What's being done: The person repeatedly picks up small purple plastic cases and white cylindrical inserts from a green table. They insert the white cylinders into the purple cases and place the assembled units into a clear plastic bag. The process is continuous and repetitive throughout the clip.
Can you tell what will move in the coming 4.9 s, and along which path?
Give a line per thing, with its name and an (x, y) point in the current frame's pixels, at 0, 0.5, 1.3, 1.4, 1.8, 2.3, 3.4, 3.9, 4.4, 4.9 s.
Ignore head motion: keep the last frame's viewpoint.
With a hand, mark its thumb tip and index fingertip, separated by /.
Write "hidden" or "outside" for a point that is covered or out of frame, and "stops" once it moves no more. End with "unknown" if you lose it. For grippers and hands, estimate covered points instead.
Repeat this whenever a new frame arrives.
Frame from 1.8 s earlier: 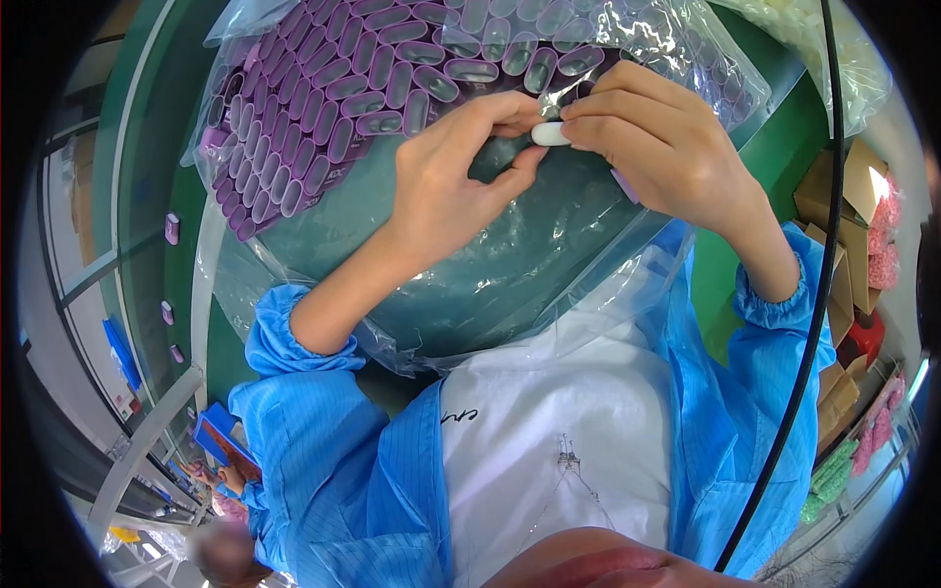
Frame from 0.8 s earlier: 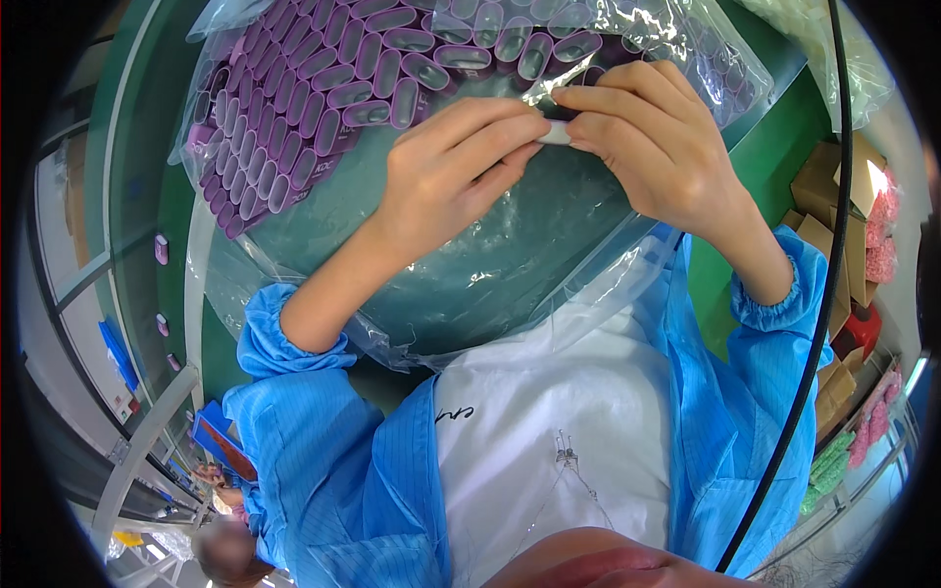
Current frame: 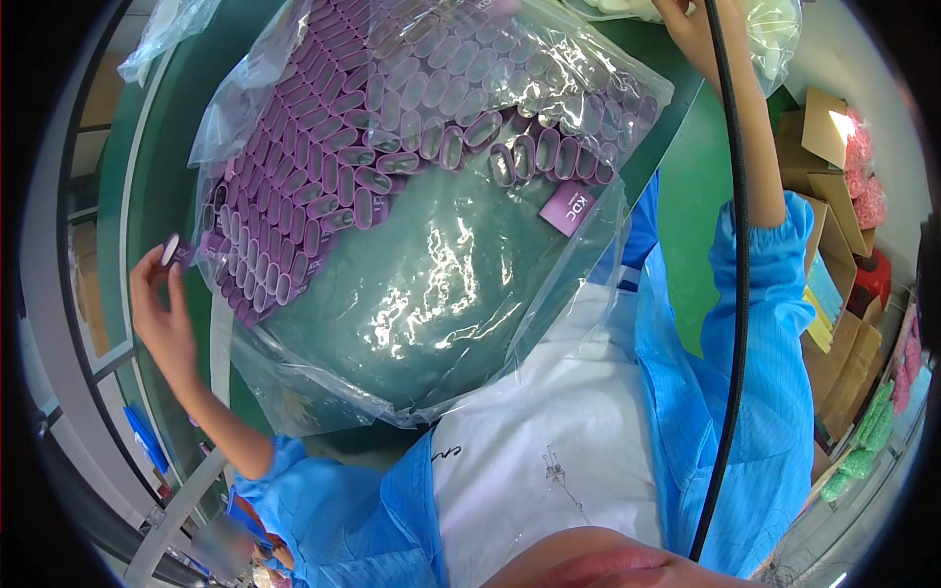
purple plastic case: (179, 254) (196, 394) stops
white plastic insert: (171, 250) (193, 394) stops
purple plastic case: hidden hidden (442, 254) (438, 256) (433, 259) (443, 258) (172, 305) (197, 379) stops
white plastic insert: hidden hidden (454, 253) (447, 253) (435, 255) (446, 253) (169, 298) (194, 379) stops
purple plastic case: hidden hidden hidden hidden hidden hidden hidden hidden (494, 193) (471, 242)
left hand: (169, 286)/(158, 268) (172, 279)/(166, 253) (461, 254)/(433, 206) (462, 253)/(433, 206) (463, 258)/(439, 212) (471, 252)/(446, 222) (167, 310)/(166, 294) (262, 218)/(255, 200) (461, 223)/(485, 203) (487, 247)/(467, 203)
right hand: outside (612, 13)/(616, 12) (498, 248)/(469, 237) (498, 253)/(471, 242) (489, 257)/(459, 247) (514, 257)/(475, 232) outside outside outside (507, 197)/(497, 174)

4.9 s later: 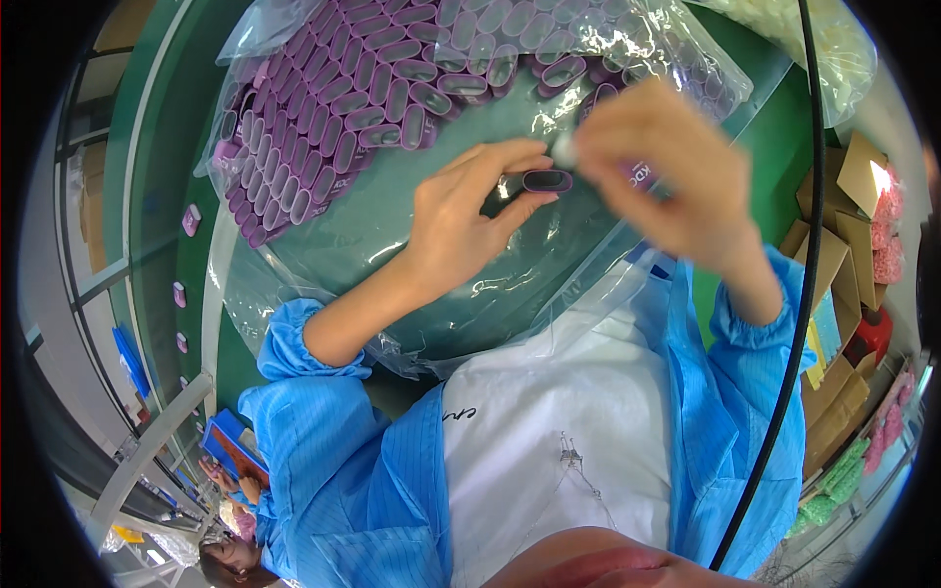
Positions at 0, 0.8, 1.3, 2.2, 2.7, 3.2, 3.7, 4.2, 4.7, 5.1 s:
purple plastic case: (547, 181) (533, 183) (543, 184) (188, 192) stops
white plastic insert: (565, 150) (531, 180) (543, 182) (182, 192) stops
purple plastic case: hidden hidden hidden (587, 109) (589, 103) (558, 150) (553, 149) (563, 152) (572, 151) (571, 156)
white plastic insert: hidden hidden hidden hidden (657, 50) (577, 135) (556, 142) (565, 144) (574, 145) (572, 150)
left hand: (545, 195)/(541, 142) (546, 194)/(547, 133) (529, 193)/(531, 182) (172, 181)/(167, 158) (599, 149)/(591, 106) (549, 161)/(547, 100) (550, 160)/(554, 99) (558, 166)/(564, 137) (559, 165)/(558, 150) (549, 169)/(551, 153)
right hand: (593, 145)/(593, 117) (587, 210)/(569, 173) (583, 209)/(571, 180) outside (657, 74)/(649, 41) (605, 158)/(586, 134) (583, 174)/(573, 143) (590, 177)/(584, 153) (608, 174)/(595, 140) (614, 186)/(601, 153)

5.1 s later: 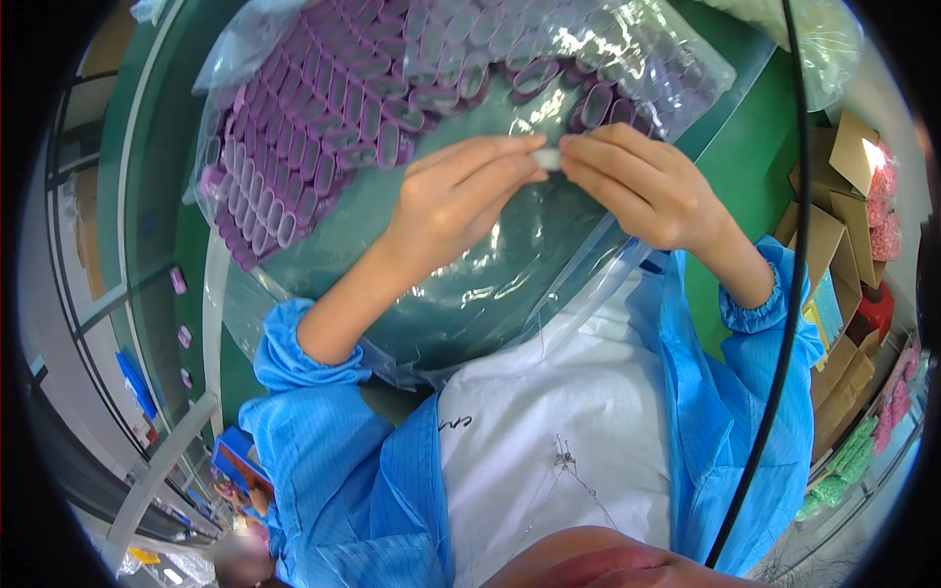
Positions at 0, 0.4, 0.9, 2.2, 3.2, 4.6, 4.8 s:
purple plastic case: (547, 162) (169, 226) (173, 291) stops
white plastic insert: (547, 157) (164, 215) (170, 292) stops
purple plastic case: hidden hidden hidden (475, 212) (472, 212) (505, 204) (508, 207)
white plastic insert: hidden hidden hidden (478, 207) (472, 213) (504, 209) (506, 216)
left hand: (528, 175)/(529, 159) (158, 228)/(158, 211) (209, 194)/(198, 178) (509, 212)/(503, 178) (513, 212)/(499, 181) (520, 222)/(518, 202) (510, 221)/(512, 199)
right hand: (596, 187)/(580, 155) outside outside (549, 206)/(537, 181) (552, 219)/(522, 195) (574, 217)/(554, 193) (571, 211)/(551, 191)

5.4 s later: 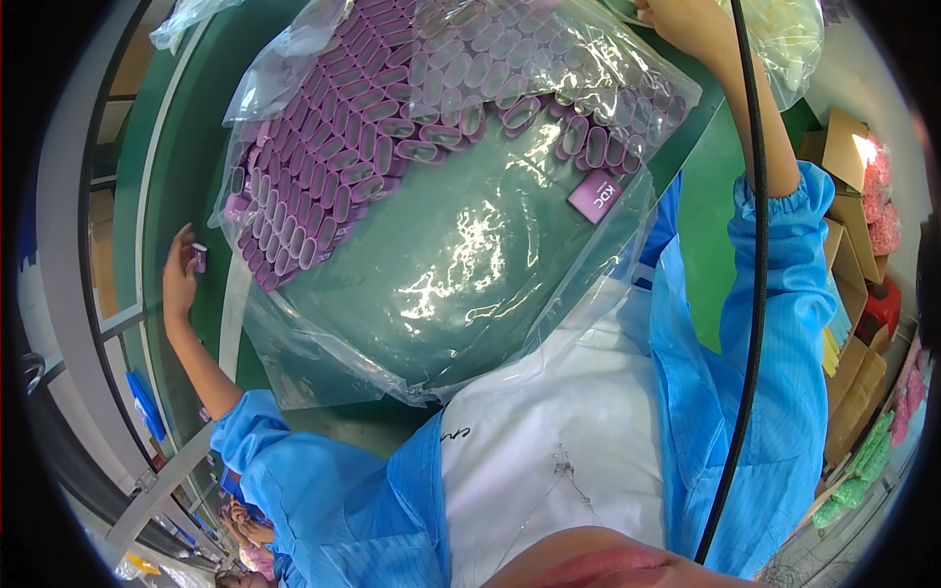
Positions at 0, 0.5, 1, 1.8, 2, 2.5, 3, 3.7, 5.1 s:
purple plastic case: (198, 260) (191, 349) stops
white plastic insert: (198, 248) (189, 349) stops
purple plastic case: (520, 113) (509, 109) (525, 216) (538, 214) (542, 218) (540, 221) (541, 222) (190, 241) (200, 296)
white plastic insert: hidden (613, 0) (521, 212) (515, 213) (518, 216) (514, 217) (523, 217) (180, 239) (196, 297)
left hand: (191, 263)/(188, 230) (516, 143)/(515, 120) (528, 225)/(516, 172) (537, 226)/(527, 183) (539, 229)/(533, 189) (536, 230)/(539, 195) (541, 228)/(537, 200) (191, 247)/(186, 241) (383, 201)/(368, 178)
right hand: (647, 8)/(652, 9) (621, 17)/(621, 3) (552, 221)/(531, 202) (573, 227)/(549, 212) (574, 223)/(546, 208) (564, 234)/(545, 211) (585, 236)/(557, 203) outside (606, 52)/(608, 36)

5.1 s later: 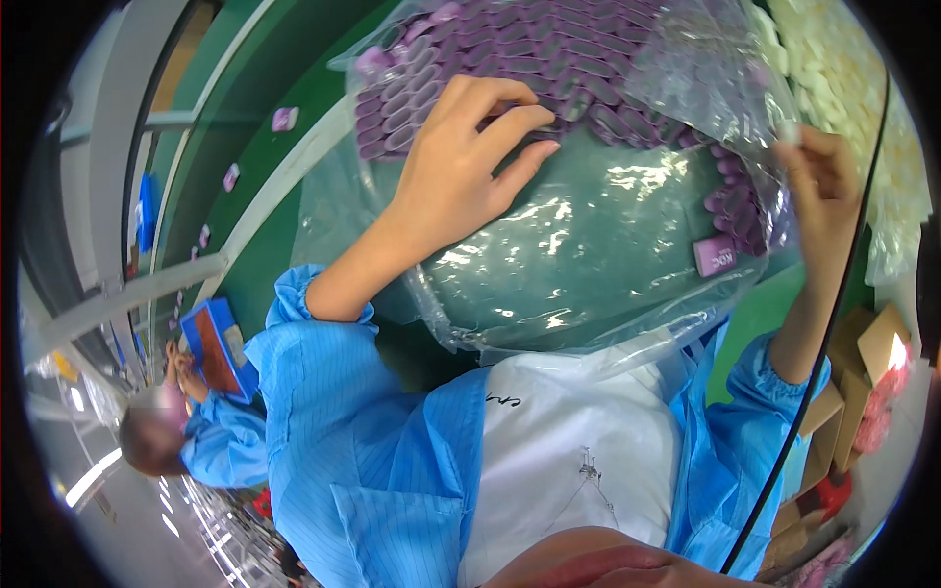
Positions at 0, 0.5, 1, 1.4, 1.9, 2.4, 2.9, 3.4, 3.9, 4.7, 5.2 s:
purple plastic case: hidden (636, 129) (634, 209) (622, 210) (638, 218) (276, 136) (252, 203) stops
white plastic insert: (790, 134) (683, 212) (626, 220) (623, 222) (629, 228) (462, 204) (249, 202) stops
purple plastic case: hidden hidden hidden hidden hidden hidden hidden (501, 153) (600, 233) (602, 243) (600, 243)
left hand: (534, 146)/(538, 117) (597, 167)/(603, 149) (626, 232)/(640, 182) (628, 238)/(641, 191) (631, 244)/(640, 205) (275, 130)/(283, 123) (393, 145)/(391, 125) (504, 146)/(484, 120) (581, 244)/(587, 219) (594, 250)/(599, 226) (596, 249)/(600, 227)
right hand: (776, 145)/(783, 132) (677, 231)/(689, 213) (642, 243)/(644, 222) (647, 260)/(644, 227) (660, 263)/(654, 229) (832, 197)/(830, 182) (822, 119)/(827, 118) (796, 93)/(801, 92) (642, 253)/(631, 229) (635, 271)/(627, 234) (632, 265)/(623, 237)

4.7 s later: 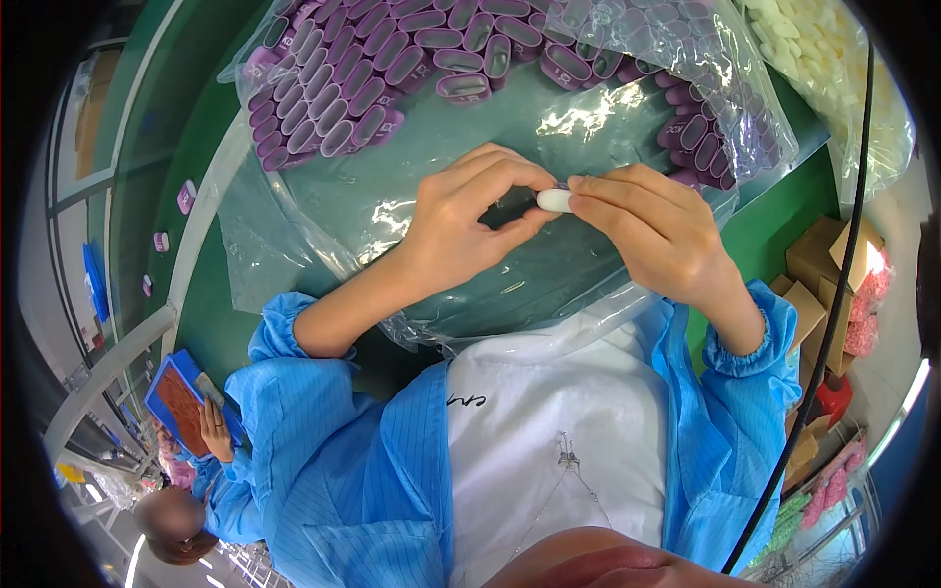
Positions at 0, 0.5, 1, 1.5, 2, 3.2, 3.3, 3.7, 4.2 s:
purple plastic case: (553, 203) (551, 203) (181, 112) (166, 165) stops
white plastic insert: (554, 200) (551, 198) (185, 102) (165, 160) stops
purple plastic case: hidden hidden hidden hidden (498, 134) (521, 164) stops
left hand: (545, 210)/(547, 183) (548, 209)/(548, 184) (175, 128)/(175, 107) (227, 92)/(220, 75) (487, 154)/(479, 133) (528, 182)/(524, 149) unknown
right hand: (596, 227)/(580, 188) (591, 220)/(576, 192) (794, 56)/(798, 44) (780, 40)/(780, 22) (773, 45)/(778, 36) (787, 21)/outside (785, 28)/outside (774, 44)/(769, 20) (783, 24)/(790, 12)

